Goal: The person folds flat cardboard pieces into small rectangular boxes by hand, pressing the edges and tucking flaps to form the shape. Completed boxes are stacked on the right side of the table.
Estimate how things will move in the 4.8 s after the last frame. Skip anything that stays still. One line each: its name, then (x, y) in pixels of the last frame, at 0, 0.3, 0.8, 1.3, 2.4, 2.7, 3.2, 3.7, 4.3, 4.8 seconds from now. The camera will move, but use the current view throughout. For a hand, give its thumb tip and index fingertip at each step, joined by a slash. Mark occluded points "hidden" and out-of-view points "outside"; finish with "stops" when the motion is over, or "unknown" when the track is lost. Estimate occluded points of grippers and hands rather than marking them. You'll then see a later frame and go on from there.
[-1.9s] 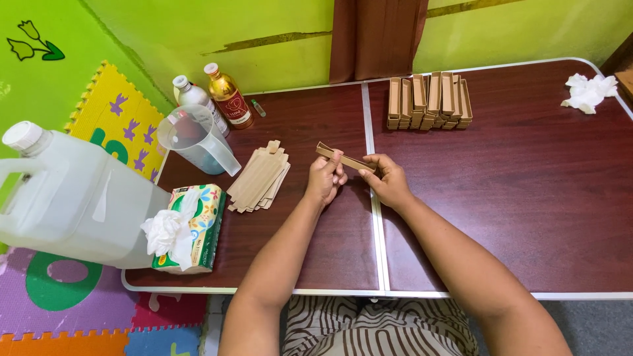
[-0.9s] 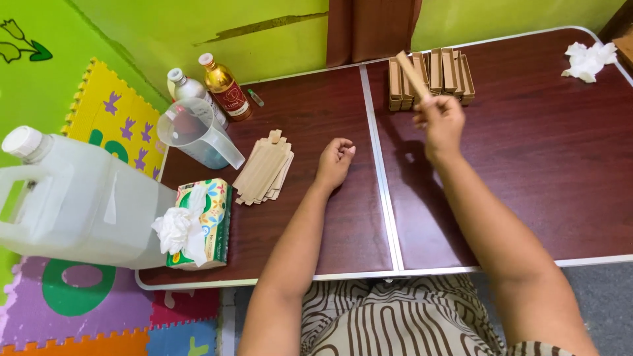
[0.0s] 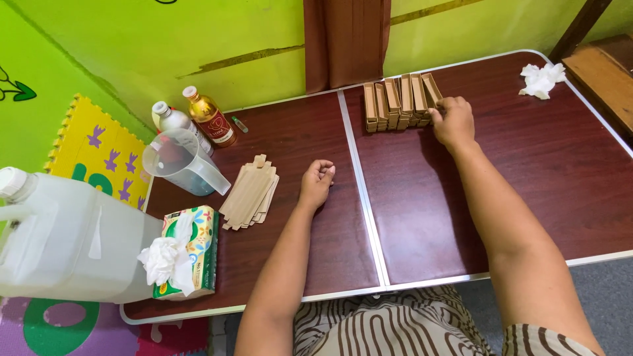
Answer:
die-cut cardboard box blank: (246, 193) (246, 193) (246, 193) (246, 193) (246, 193) (254, 186) (255, 183) (271, 165) (361, 171) (362, 166)
left hand: (333, 169)/(333, 164) (334, 168)/(334, 163) (335, 167)/(335, 162) (332, 168)/(334, 163) (272, 186)/(255, 183) (269, 182)/(256, 184) (254, 181)/(253, 182) (270, 161)/(272, 160) (375, 191)/(379, 188) (332, 173)/(334, 168)
right hand: (431, 111)/(438, 105) (428, 114)/(430, 103) (416, 128)/(438, 102) (354, 178)/(357, 154) (355, 195)/(352, 183) (355, 195)/(352, 183) (356, 195)/(353, 183) (356, 186)/(355, 176) (367, 171)/(368, 161) (374, 164)/(376, 159)

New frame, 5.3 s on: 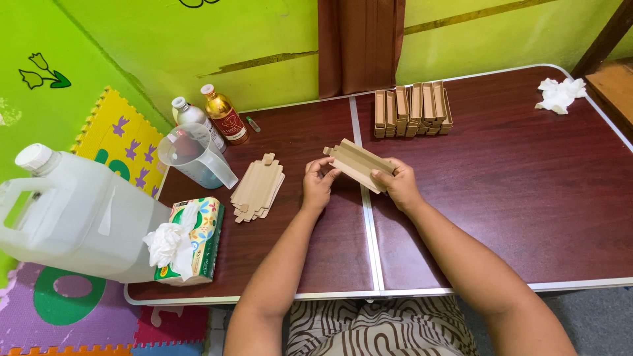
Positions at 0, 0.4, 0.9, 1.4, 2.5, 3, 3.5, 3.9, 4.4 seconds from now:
die-cut cardboard box blank: (360, 165) (354, 168) (348, 160) (361, 160) (362, 160) (353, 158) (356, 155) (365, 157) (372, 158)
left hand: (339, 169)/(331, 158) (337, 165)/(331, 164) (333, 166)/(309, 159) (346, 170)/(334, 165) (359, 178)/(354, 178) (348, 169)/(344, 171) (336, 164)/(336, 171) (354, 175)/(349, 175) (365, 179)/(361, 176)
right hand: (372, 171)/(375, 162) (367, 174)/(368, 165) (361, 183)/(366, 162) (362, 172)/(364, 175) (360, 177)/(364, 188) (370, 164)/(373, 169) (373, 163)/(376, 167) (375, 161)/(381, 162) (363, 174)/(368, 178)

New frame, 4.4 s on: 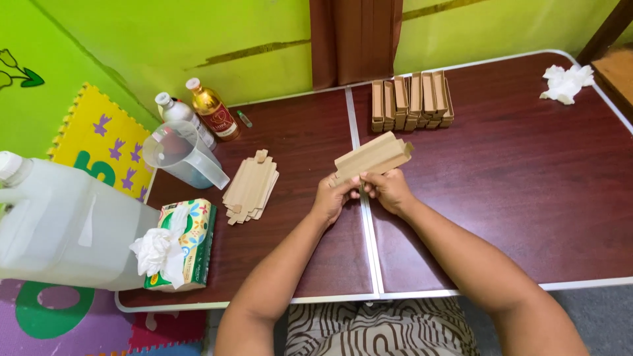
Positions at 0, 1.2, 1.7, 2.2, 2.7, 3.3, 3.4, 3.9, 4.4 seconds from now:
die-cut cardboard box blank: (371, 159) (375, 162) (367, 159) (365, 161) (365, 160) (365, 159) (366, 158) (368, 158) (349, 158)
left hand: (363, 178)/(358, 174) (355, 181)/(353, 175) (358, 184)/(352, 170) (354, 178)/(350, 173) (357, 183)/(352, 176) (360, 182)/(356, 177) (360, 182)/(356, 176) (361, 183)/(357, 176) (327, 165)/(320, 165)
right hand: (360, 172)/(366, 176) (377, 160)/(382, 158) (372, 166)/(378, 161) (385, 155)/(384, 161) (378, 156)/(383, 159) (360, 170)/(363, 171) (366, 164)/(366, 169) (395, 145)/(395, 153) (369, 172)/(377, 167)

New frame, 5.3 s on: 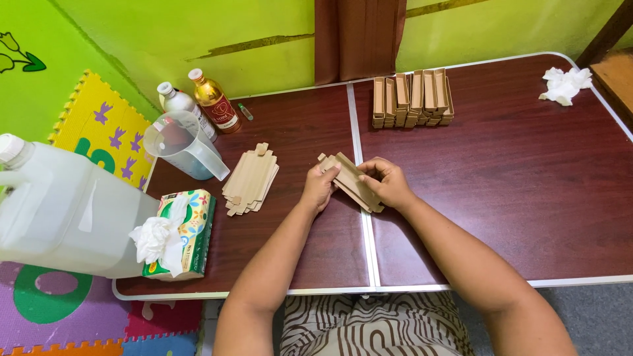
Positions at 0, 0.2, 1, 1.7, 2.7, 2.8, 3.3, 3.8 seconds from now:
die-cut cardboard box blank: (350, 182) (347, 182) (345, 180) (343, 182) (336, 176) stops
left hand: (344, 164)/(341, 159) (338, 161)/(339, 157) (338, 162)/(340, 159) (337, 163)/(333, 159) (346, 171)/(342, 164) (345, 171)/(341, 163) (332, 160)/(325, 157) (323, 156)/(316, 154)
right hand: (359, 178)/(358, 168) (355, 183)/(350, 175) (352, 184)/(349, 174) (353, 182)/(352, 174) (355, 184)/(355, 184) (354, 184)/(355, 185) (350, 187)/(354, 190) (348, 188)/(358, 194)

